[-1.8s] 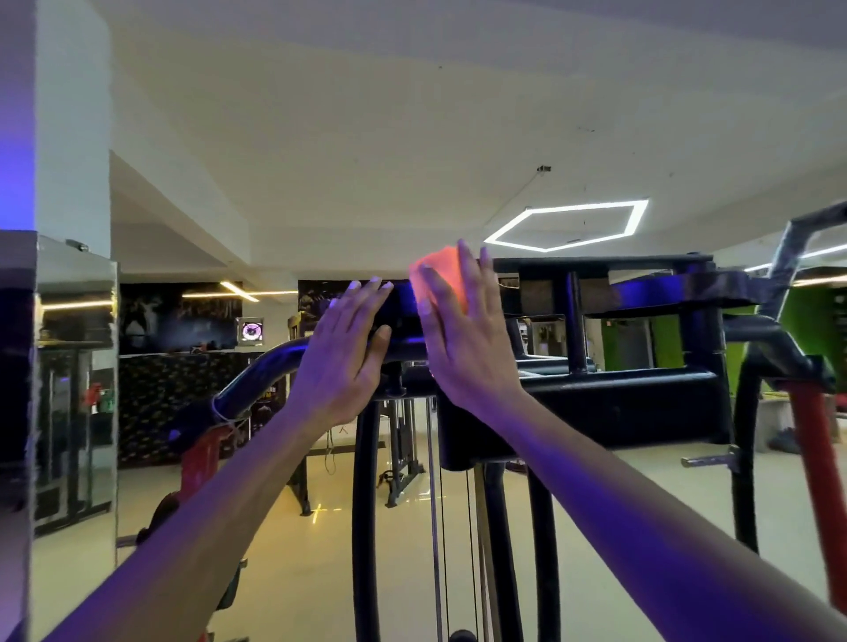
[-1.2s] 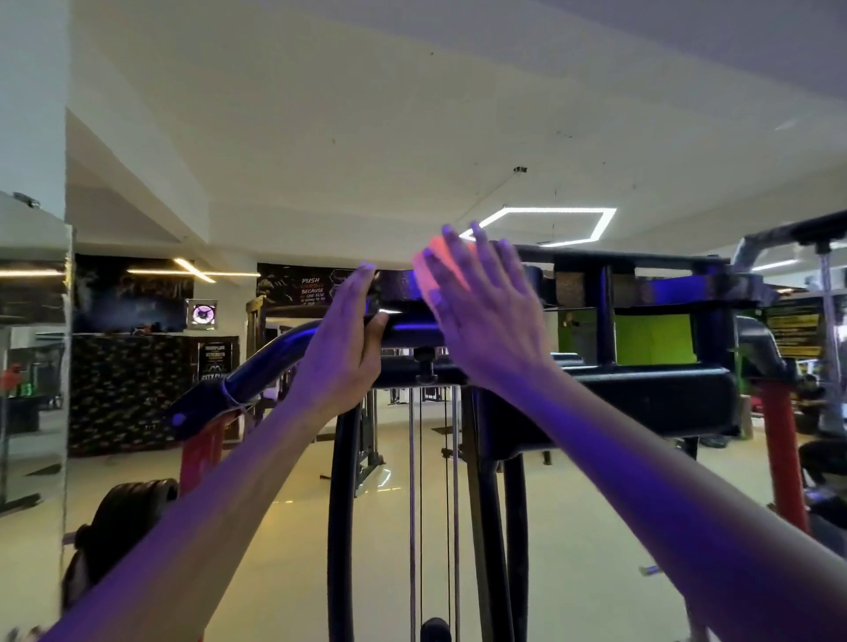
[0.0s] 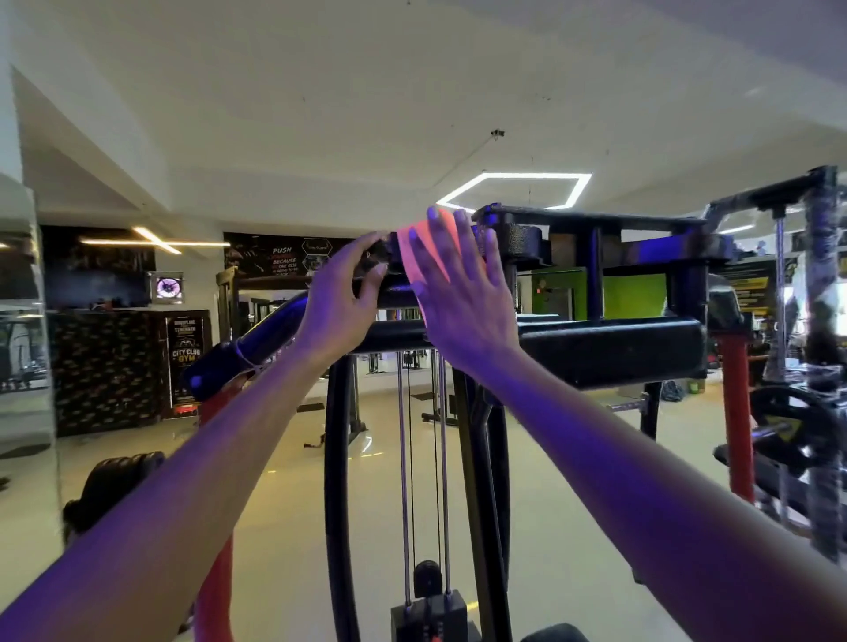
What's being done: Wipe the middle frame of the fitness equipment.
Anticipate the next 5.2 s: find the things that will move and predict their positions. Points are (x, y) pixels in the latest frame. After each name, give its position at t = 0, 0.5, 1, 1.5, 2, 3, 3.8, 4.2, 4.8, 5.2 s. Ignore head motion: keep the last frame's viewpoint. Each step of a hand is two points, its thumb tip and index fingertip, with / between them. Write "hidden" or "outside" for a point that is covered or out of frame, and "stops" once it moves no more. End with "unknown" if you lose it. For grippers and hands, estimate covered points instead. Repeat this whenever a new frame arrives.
pink-orange cleaning cloth: (437, 249) (436, 299) (402, 305) (339, 298) (299, 312) (257, 331) (349, 311) (394, 311) (397, 317) (347, 303)
left hand: (381, 269)/(375, 227) (368, 320)/(364, 273) (319, 330)/(317, 281) (268, 355)/(261, 310) (252, 366)/(249, 320) (223, 385)/(213, 347) (268, 346)/(263, 304) (296, 322)/(296, 279) (307, 320)/(314, 275) (247, 340)/(258, 318)
right hand: (431, 284)/(426, 221) (429, 329)/(429, 271) (410, 332)/(398, 277) (345, 327)/(324, 272) (304, 336)/(281, 285) (261, 354)/(245, 320) (340, 309)/(341, 270) (383, 313)/(397, 271) (388, 317)/(392, 275) (331, 301)/(343, 262)

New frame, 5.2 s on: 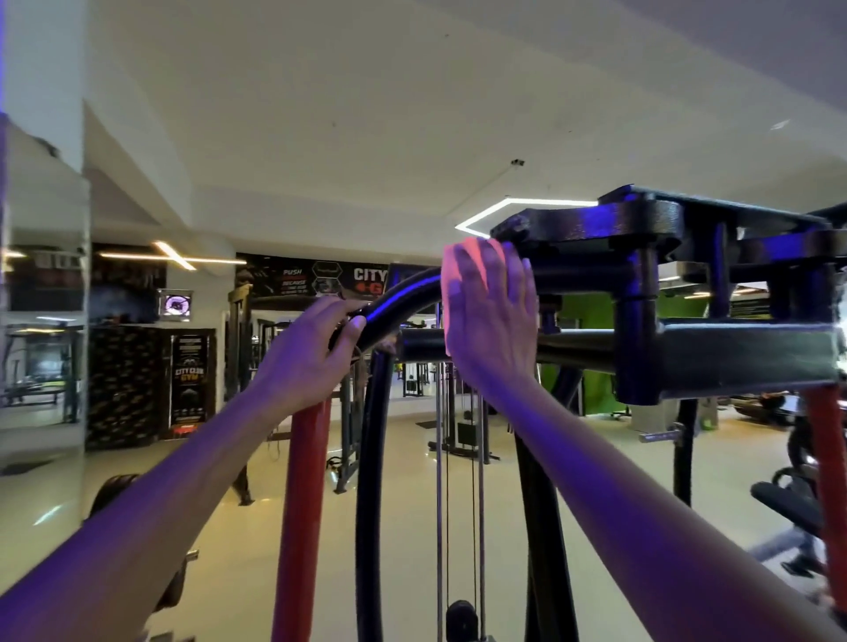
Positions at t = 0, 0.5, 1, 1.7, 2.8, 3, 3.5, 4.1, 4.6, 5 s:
pink-orange cleaning cloth: (476, 283) (363, 324) (342, 357) (310, 457) (307, 588) (307, 591) outside outside outside outside
left hand: (360, 323)/(365, 301) (321, 361)/(325, 332) (315, 391)/(312, 340) (284, 427)/(296, 398) (283, 524)/(286, 499) (281, 524)/(285, 499) (272, 557)/(273, 539) (278, 620)/(279, 601) outside/(277, 637) outside
right hand: (461, 280)/(474, 239) (358, 346)/(347, 301) (335, 341)/(336, 307) (315, 428)/(332, 406) (294, 551)/(326, 507) (299, 546)/(331, 511) (261, 630)/(302, 596) outside/(314, 629) outside outside

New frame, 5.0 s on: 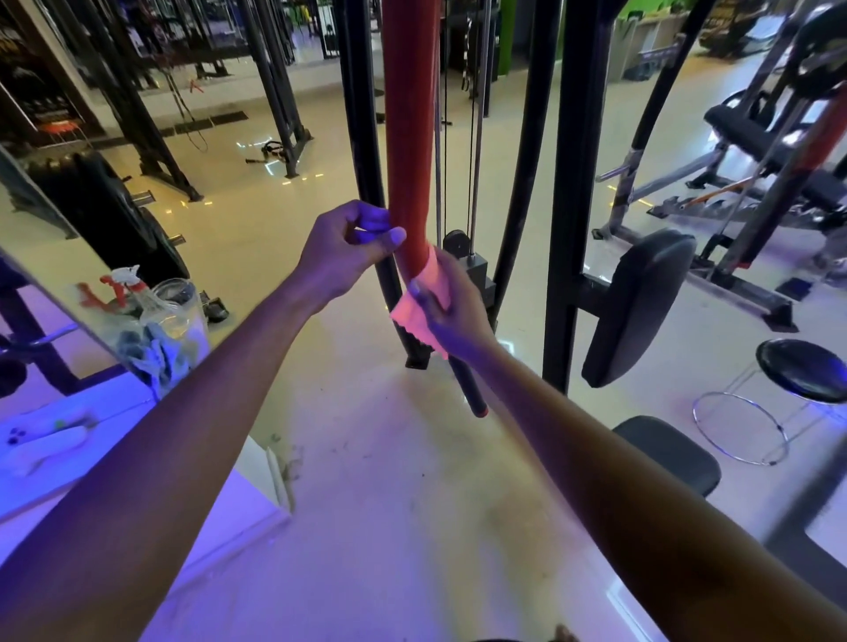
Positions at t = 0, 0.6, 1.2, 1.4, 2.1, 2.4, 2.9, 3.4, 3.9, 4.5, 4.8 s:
pink-orange cleaning cloth: (422, 304) (404, 272) (398, 108) (403, 53) outside outside outside outside outside outside outside
left hand: (401, 233)/(386, 224) (380, 144)/(373, 118) (369, 36)/(362, 20) outside outside outside outside outside outside outside outside
right hand: (412, 286)/(425, 254) (403, 232)/(410, 192) (391, 84)/(425, 25) (388, 40)/outside outside outside outside outside outside outside outside

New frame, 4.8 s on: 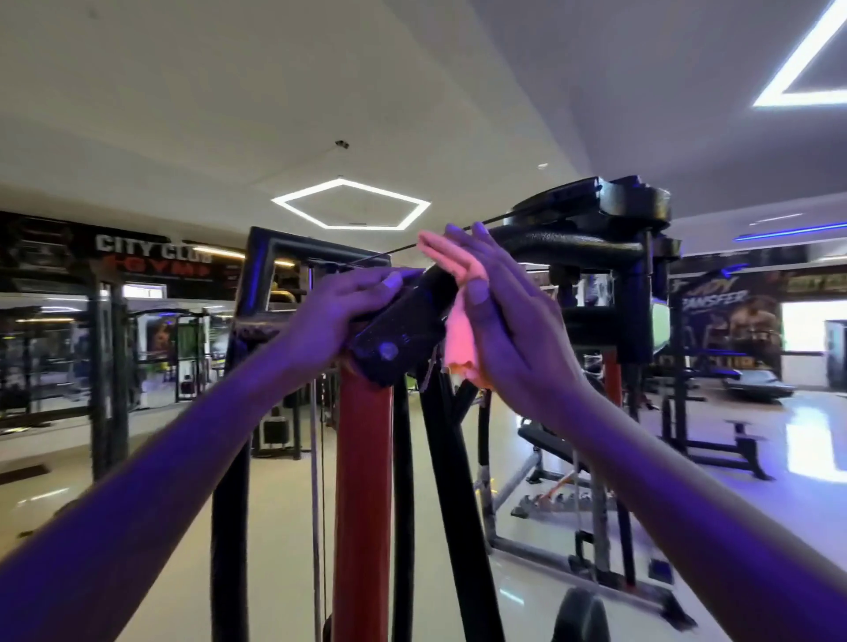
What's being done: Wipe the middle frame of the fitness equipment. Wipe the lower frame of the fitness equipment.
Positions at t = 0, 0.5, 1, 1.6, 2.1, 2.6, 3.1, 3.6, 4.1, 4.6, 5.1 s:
pink-orange cleaning cloth: (466, 302) (425, 327) (426, 326) (391, 337) (359, 347) (341, 423) (339, 524) (317, 447) (335, 337) (409, 299) (492, 269)
left hand: (397, 287)/(417, 274) (349, 301)/(386, 286) (356, 304)/(393, 295) unknown
right hand: (473, 279)/(451, 235) (430, 302)/(405, 262) (434, 308)/(412, 275) unknown

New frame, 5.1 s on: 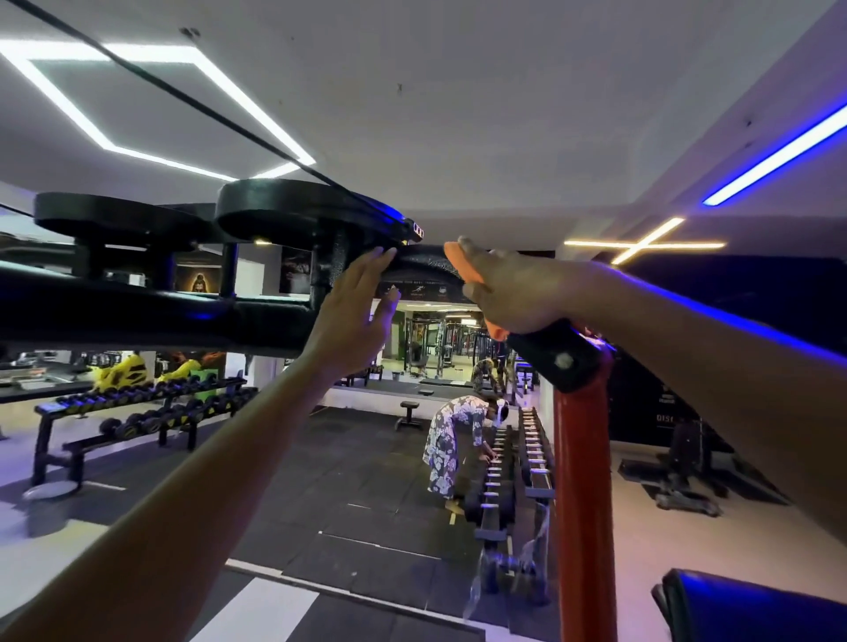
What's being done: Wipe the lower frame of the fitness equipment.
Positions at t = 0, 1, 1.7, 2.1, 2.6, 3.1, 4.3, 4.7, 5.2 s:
pink-orange cleaning cloth: (479, 289) (439, 262) (398, 267) (361, 276) (321, 355) (320, 317) (272, 318) (234, 338) (211, 334)
left hand: (394, 293)/(390, 251) (344, 294)/(335, 254) (318, 287)/(317, 248) (293, 285)/(304, 259) (257, 315)/(268, 296) (214, 344)/(227, 306) (192, 340)/(195, 300) (165, 332)/(158, 286) (130, 323)/(125, 280)
right hand: (477, 290)/(475, 259) (392, 276)/(401, 228) (381, 280)/(363, 248) (322, 296)/(326, 255) (331, 348)/(332, 321) (285, 310)/(298, 276) (244, 338)/(240, 294) (207, 331)/(223, 297) (182, 316)/(184, 287)

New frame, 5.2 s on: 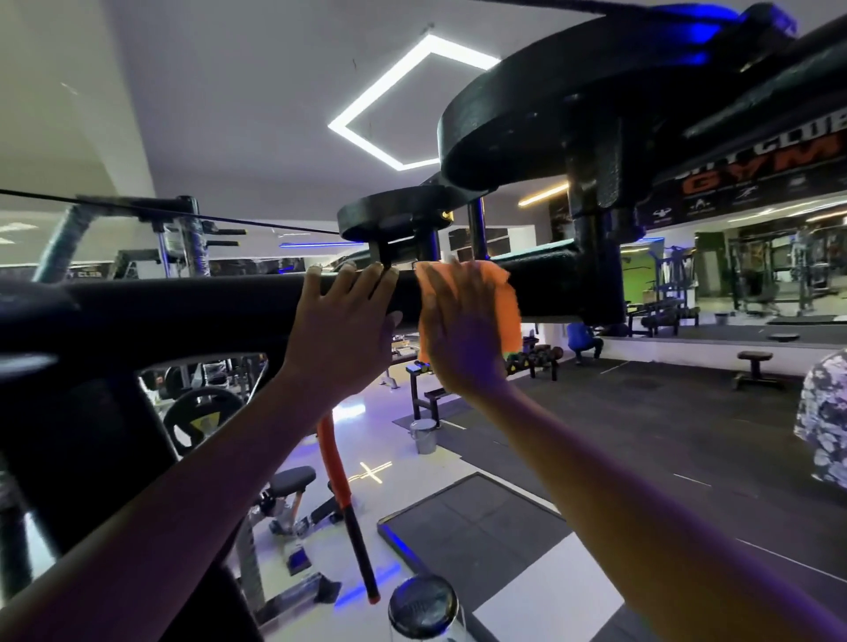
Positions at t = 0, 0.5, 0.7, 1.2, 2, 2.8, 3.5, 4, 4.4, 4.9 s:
pink-orange cleaning cloth: (467, 307) (474, 299) (412, 310) (422, 307) (393, 313) (272, 332) (297, 340) (343, 312) (318, 350) (266, 469)
left hand: (390, 309)/(381, 267) (352, 313)/(342, 267) (340, 310)/(323, 273) (251, 319)/(242, 273) (199, 335)/(190, 278) (145, 398)/(140, 317) (170, 379)/(162, 303) (179, 352)/(161, 290) (176, 367)/(163, 298) (139, 485)/(138, 418)
right hand: (435, 293)/(434, 261) (441, 270)/(433, 252) (366, 300)/(364, 271) (384, 276)/(385, 270) (360, 276)/(361, 271) (208, 348)/(205, 289) (248, 352)/(245, 297) (294, 285)/(306, 253) (271, 369)/(284, 310) (225, 515)/(214, 452)

